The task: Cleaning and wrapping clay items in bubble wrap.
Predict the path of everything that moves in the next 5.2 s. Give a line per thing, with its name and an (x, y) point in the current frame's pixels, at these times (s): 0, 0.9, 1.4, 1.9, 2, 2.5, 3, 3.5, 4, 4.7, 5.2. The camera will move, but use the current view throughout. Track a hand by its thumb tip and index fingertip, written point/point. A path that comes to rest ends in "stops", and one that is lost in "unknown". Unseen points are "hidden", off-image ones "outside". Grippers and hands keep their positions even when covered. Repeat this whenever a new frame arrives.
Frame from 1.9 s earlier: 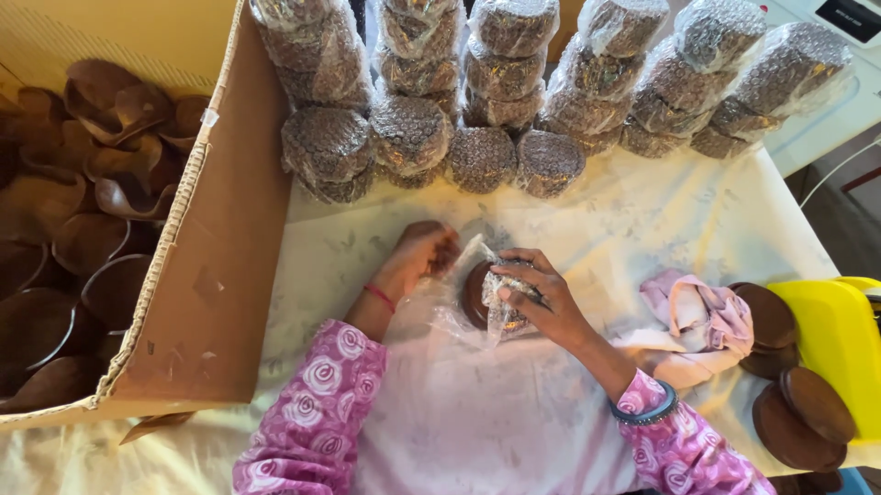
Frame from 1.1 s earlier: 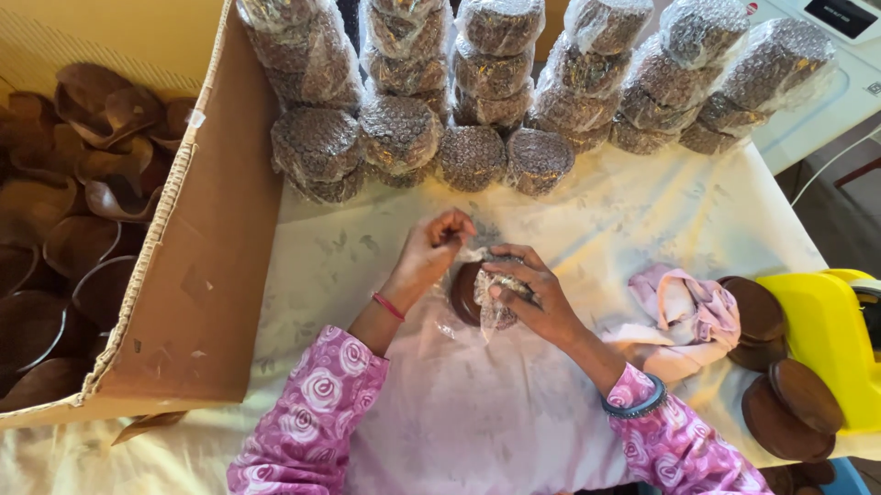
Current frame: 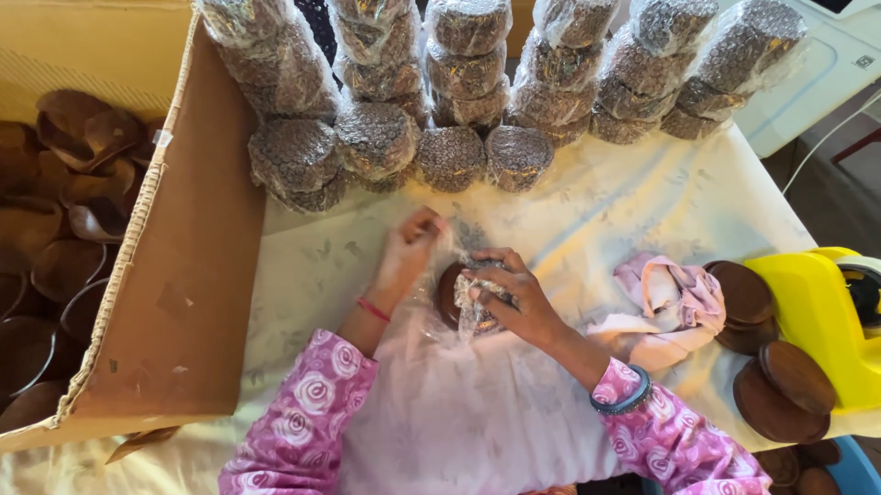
left hand: (441, 230)/(440, 232) (491, 311)/(486, 286) (495, 317)/(486, 281) (494, 315)/(485, 291) (493, 316)/(485, 286) (403, 295)/(378, 253) (443, 363)/(442, 325) (461, 297)/(455, 292) (458, 285)/(455, 277) (417, 267)/(410, 264) (482, 270)/(478, 261)
right hand: (477, 294)/(468, 273) (498, 298)/(489, 233) (501, 298)/(490, 276) (499, 295)/(488, 248) (495, 296)/(477, 253) (496, 299)/(469, 267) (496, 296)/(470, 262) (494, 292)/(472, 261) (468, 305)/(469, 265) (474, 298)/(472, 266) (478, 301)/(484, 240)

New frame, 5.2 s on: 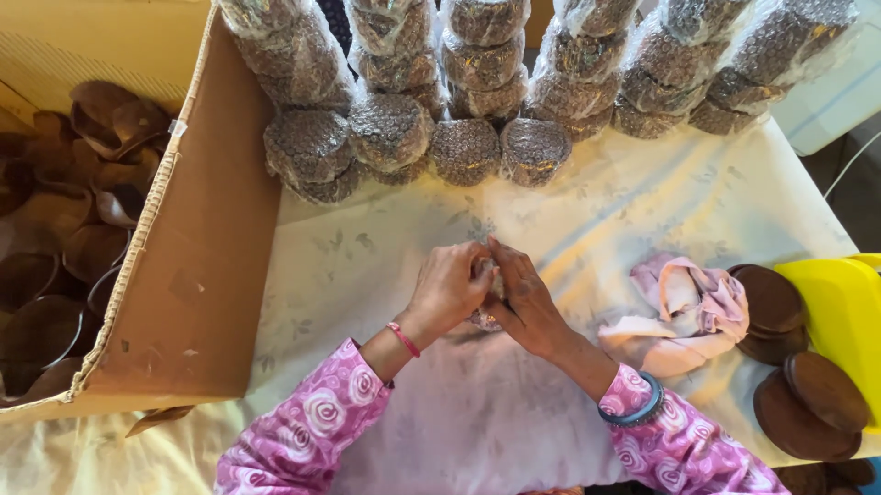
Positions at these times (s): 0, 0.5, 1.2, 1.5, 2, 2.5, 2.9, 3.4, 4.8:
brown clay item in bubble wrap: (485, 290) (482, 292) (490, 293) (502, 294) (497, 295) (501, 294) (488, 290) (510, 265) (515, 261)
left hand: (490, 269)/(486, 259) (482, 251)/(481, 239) (471, 291)/(482, 261) (487, 296)/(500, 261) (487, 296)/(499, 260) (502, 302)/(500, 261) (496, 326)/(464, 243) (513, 313)/(498, 223) (528, 288)/(518, 234)
right hand: (485, 299)/(493, 238) (493, 302)/(490, 243) (500, 276)/(496, 235) (515, 271)/(510, 228) (530, 308)/(517, 254) (522, 282)/(512, 250) (509, 288)/(510, 259) (530, 265)/(535, 260) (531, 282)/(537, 253)

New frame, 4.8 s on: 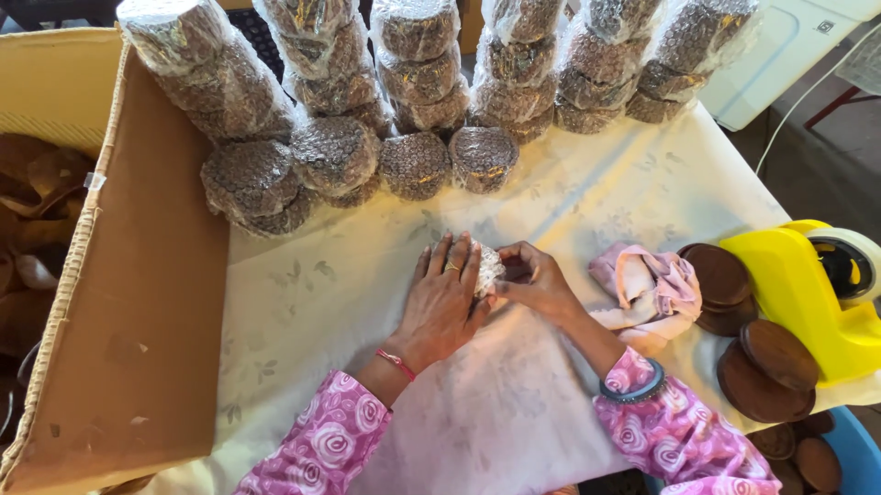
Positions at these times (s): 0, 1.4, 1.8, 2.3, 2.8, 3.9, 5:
brown clay item in bubble wrap: (474, 271) (470, 275) (469, 277) (463, 275) (466, 276) (464, 276) (453, 272)
strip of clear tape: hidden hidden hidden hidden hidden (877, 298) (802, 297)
left hand: (489, 297)/(472, 244) (487, 297)/(458, 248) (488, 298)/(469, 257) (477, 293)/(462, 259) stops
right hand: (493, 289)/(495, 258) (486, 280)/(474, 255) (486, 280)/(473, 258) (540, 324)/(539, 293) outside outside (813, 309)/(807, 313)

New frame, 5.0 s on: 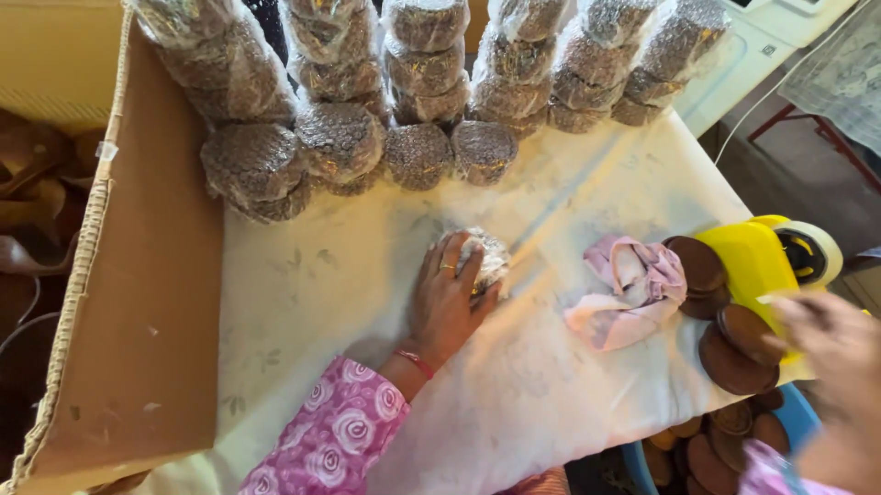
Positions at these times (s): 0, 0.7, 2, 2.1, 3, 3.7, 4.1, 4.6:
strip of clear tape: (771, 298) (489, 242) hidden hidden hidden hidden hidden hidden
strip of clear tape: hidden hidden hidden hidden (811, 311) (819, 343) (690, 308) (500, 256)
right hand: (781, 309)/(774, 313) (488, 240)/(503, 243) (538, 274)/(541, 278) (583, 285)/(583, 283) (815, 307)/(809, 307) (825, 354)/(819, 356) (738, 329)/(728, 326) (498, 256)/(506, 266)

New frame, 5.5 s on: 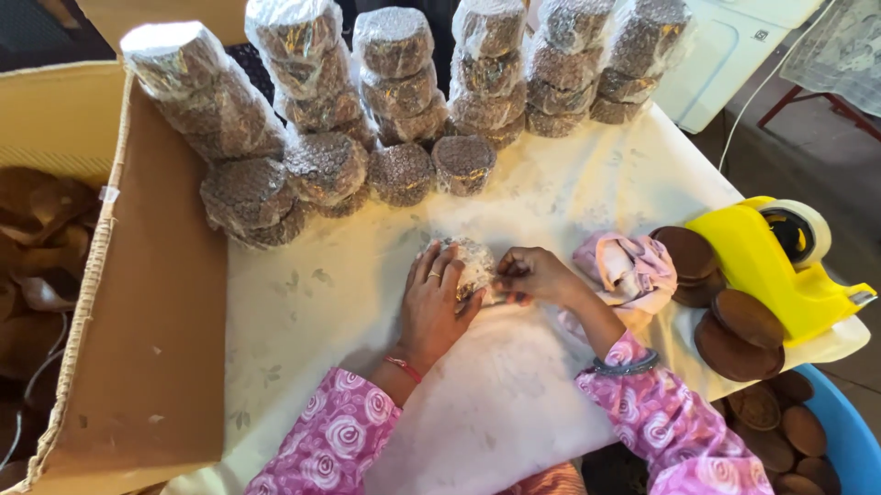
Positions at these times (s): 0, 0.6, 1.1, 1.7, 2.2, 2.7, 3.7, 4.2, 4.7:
brown clay item in bubble wrap: (465, 272) (469, 276) (470, 272) (444, 264) (456, 263) (464, 270) (530, 153) (410, 146) (392, 150)
left hand: (480, 291)/(460, 264) (486, 300)/(461, 261) (495, 306)/(459, 240) (401, 247)/(428, 239) (404, 246)/(443, 243) (422, 250)/(442, 253) (440, 260)/(457, 267) (457, 268)/(466, 270) (464, 269)/(471, 272)
right hand: (498, 281)/(500, 276) (492, 258)/(495, 239) (508, 239)/(502, 236) (504, 254)/(497, 226) (490, 260)/(484, 238) (503, 250)/(489, 247) (573, 155)/(564, 158) (456, 130)/(453, 136) (432, 122)/(429, 122)

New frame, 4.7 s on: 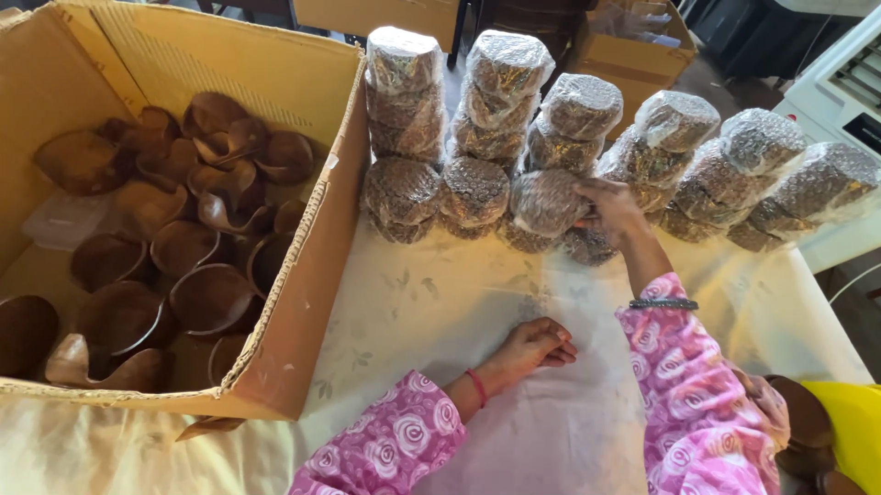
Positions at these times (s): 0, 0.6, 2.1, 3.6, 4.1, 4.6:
pink cloth: (764, 408) (764, 408) (747, 484) hidden hidden (588, 298)
curved brown clay dish: (233, 214) (233, 214) (233, 214) (233, 214) (242, 184) (219, 185)
left hand: (560, 334)/(564, 339) (558, 335)/(564, 340) (583, 485)/(594, 455) (227, 171)/(214, 158) (221, 193)/(222, 184) (203, 172)/(215, 167)
right hand: (579, 184)/(574, 182) (519, 221)/(573, 170) (711, 457)/(717, 423) unknown

